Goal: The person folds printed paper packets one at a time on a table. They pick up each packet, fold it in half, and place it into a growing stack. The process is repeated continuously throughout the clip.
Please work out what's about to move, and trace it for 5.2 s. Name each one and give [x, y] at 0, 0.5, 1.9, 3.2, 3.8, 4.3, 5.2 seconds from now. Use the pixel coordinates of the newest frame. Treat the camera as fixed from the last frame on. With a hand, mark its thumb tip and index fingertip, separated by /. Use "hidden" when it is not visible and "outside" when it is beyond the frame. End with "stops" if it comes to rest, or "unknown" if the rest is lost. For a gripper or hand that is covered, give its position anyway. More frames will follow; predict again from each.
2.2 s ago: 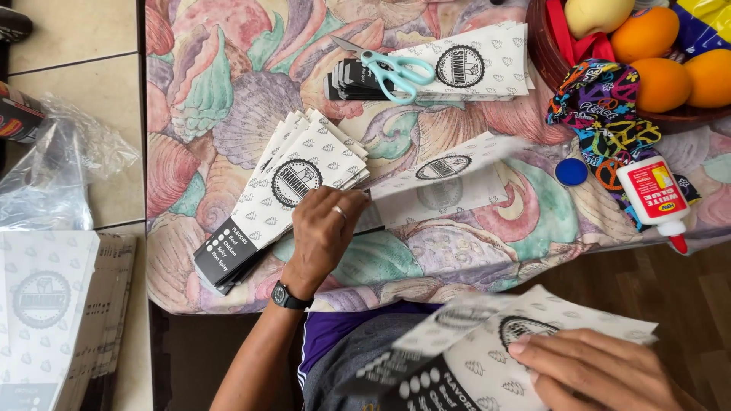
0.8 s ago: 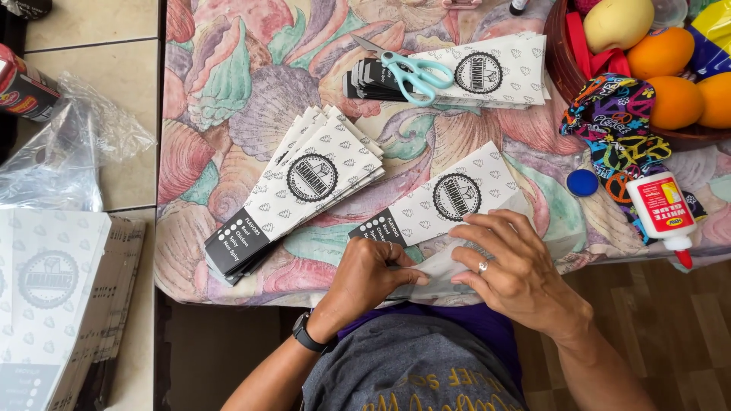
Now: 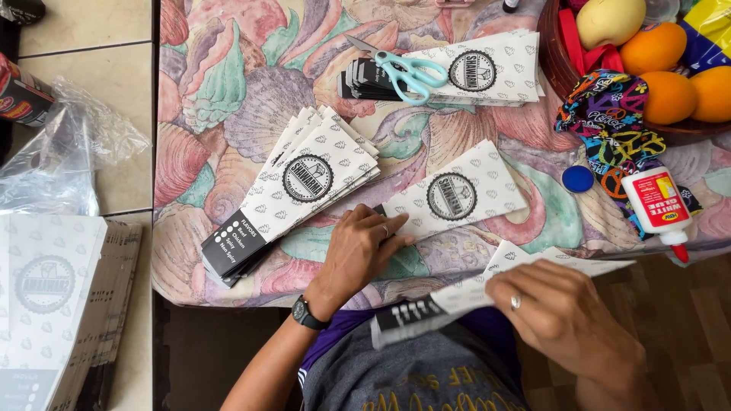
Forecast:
printed paper packet: hidden [440, 274] [439, 209] hidden hidden hidden hidden
printed paper packet: [480, 292] [440, 288] [483, 295] [430, 212] stops
bunch of printed paper packets: [295, 192] [295, 192] [295, 192] [295, 192] [296, 190] [335, 199] [471, 361]
left hand: [411, 240]/[407, 217] [418, 274]/[413, 273] [401, 232]/[386, 232] [396, 258]/[383, 234] [331, 210]/[311, 184] [301, 201]/[299, 209] [401, 159]/[391, 164]
right hand: [496, 281]/[499, 296] [454, 270]/[448, 253] [529, 278]/[514, 283] [456, 251]/[425, 204] [431, 237]/[407, 202] [431, 228]/[421, 181] [507, 387]/[527, 390]

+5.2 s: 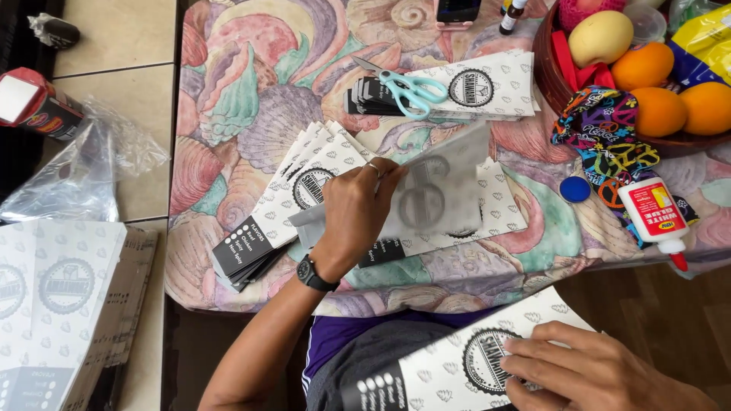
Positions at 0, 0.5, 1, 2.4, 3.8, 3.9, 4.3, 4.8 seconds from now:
bunch of printed paper packets: [468, 360] [451, 329] [449, 278] [464, 297] [464, 274] [464, 274] [463, 289] [460, 281]
printed paper packet: [417, 194] [439, 212] [450, 198] hidden hidden hidden hidden hidden
printed paper packet: hidden hidden [461, 239] [439, 213] hidden hidden hidden hidden
left hand: [401, 168]/[392, 173] [425, 201]/[415, 205] [449, 241]/[429, 243] [458, 270]/[452, 269] [450, 284]/[449, 279] [448, 282]/[442, 276] [445, 277]/[441, 273] [442, 257]/[435, 258]
right hand: [504, 385]/[524, 388] [505, 310]/[492, 316] [492, 243]/[482, 242] [527, 295]/[521, 294] [505, 267]/[503, 269] [502, 265]/[499, 263] [490, 264]/[481, 258] [483, 285]/[492, 293]

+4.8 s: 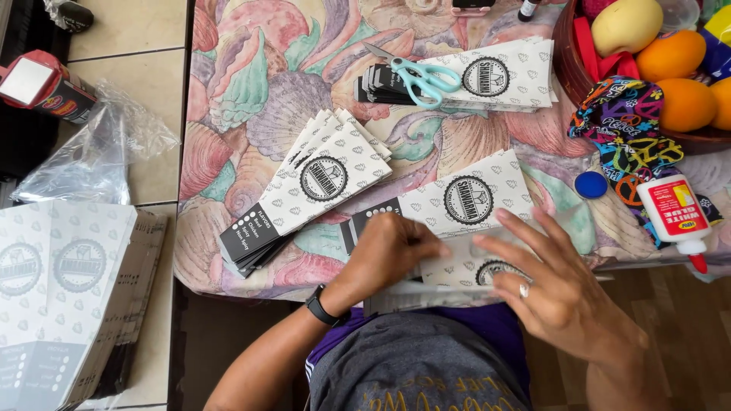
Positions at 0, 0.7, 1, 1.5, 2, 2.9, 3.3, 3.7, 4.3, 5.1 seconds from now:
bunch of printed paper packets: [468, 276] [512, 276] [475, 273] [463, 291] [508, 339] [456, 280] [456, 288] [463, 287] [482, 307] [453, 284]
printed paper packet: [474, 240] [458, 194] [456, 200] [456, 200] [456, 200] [456, 200] [456, 200] [456, 200] hidden hidden
printed paper packet: hidden hidden hidden hidden [449, 183] [450, 215] stops
printed paper packet: hidden hidden hidden hidden hidden hidden hidden [463, 248] [440, 189] [430, 206]
left hand: [450, 252]/[443, 252] [438, 229]/[403, 239] [452, 285]/[447, 282] [454, 286]/[449, 283] [393, 184]/[385, 189] [437, 277]/[424, 278] [443, 287]/[430, 282] [424, 254]/[417, 254] [411, 228]/[392, 230] [436, 280]/[427, 279]
right hand: [492, 281]/[501, 290] [516, 288]/[515, 295] [520, 260]/[510, 278] [479, 277]/[491, 268] [542, 387]/[520, 375] [467, 272]/[465, 260] [465, 273]/[469, 261] [480, 285]/[496, 296] [508, 303]/[509, 308] [466, 274]/[471, 264]

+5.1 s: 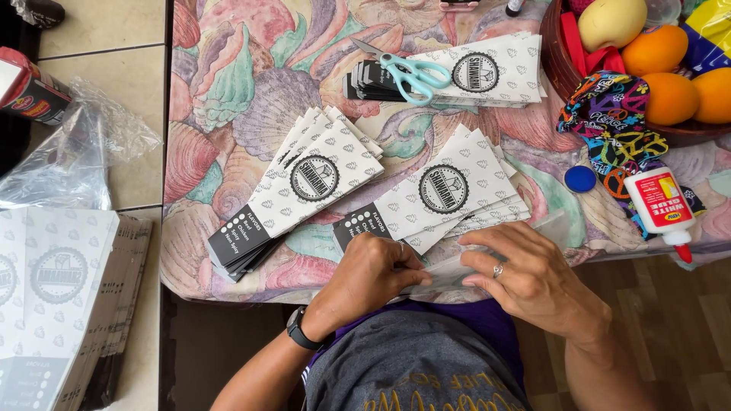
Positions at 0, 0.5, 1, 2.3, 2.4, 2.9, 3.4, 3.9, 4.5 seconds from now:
bunch of printed paper packets: [448, 283] [480, 302] [508, 311] [477, 284] [471, 289] [458, 292] [517, 340] [524, 207] [437, 222]
printed paper packet: hidden [432, 218] [440, 212] [456, 231] [456, 243] stops
printed paper packet: hidden hidden hidden hidden hidden [461, 266] [450, 206] [452, 195] hidden
left hand: [431, 280]/[421, 279] [378, 194]/[371, 196] [374, 201]/[367, 213] [465, 293]/[443, 263] [469, 309]/[429, 294] [447, 288]/[429, 281] [396, 203]/[385, 208] [457, 303]/[436, 265] [432, 310]/[395, 287]
right hand: [460, 273]/[466, 263] [511, 320]/[518, 324] [527, 319]/[531, 320] [493, 281]/[504, 287] [490, 273]/[500, 283] [475, 283]/[480, 262] [603, 399]/[555, 361] [574, 216]/[563, 219] [468, 285]/[450, 225]

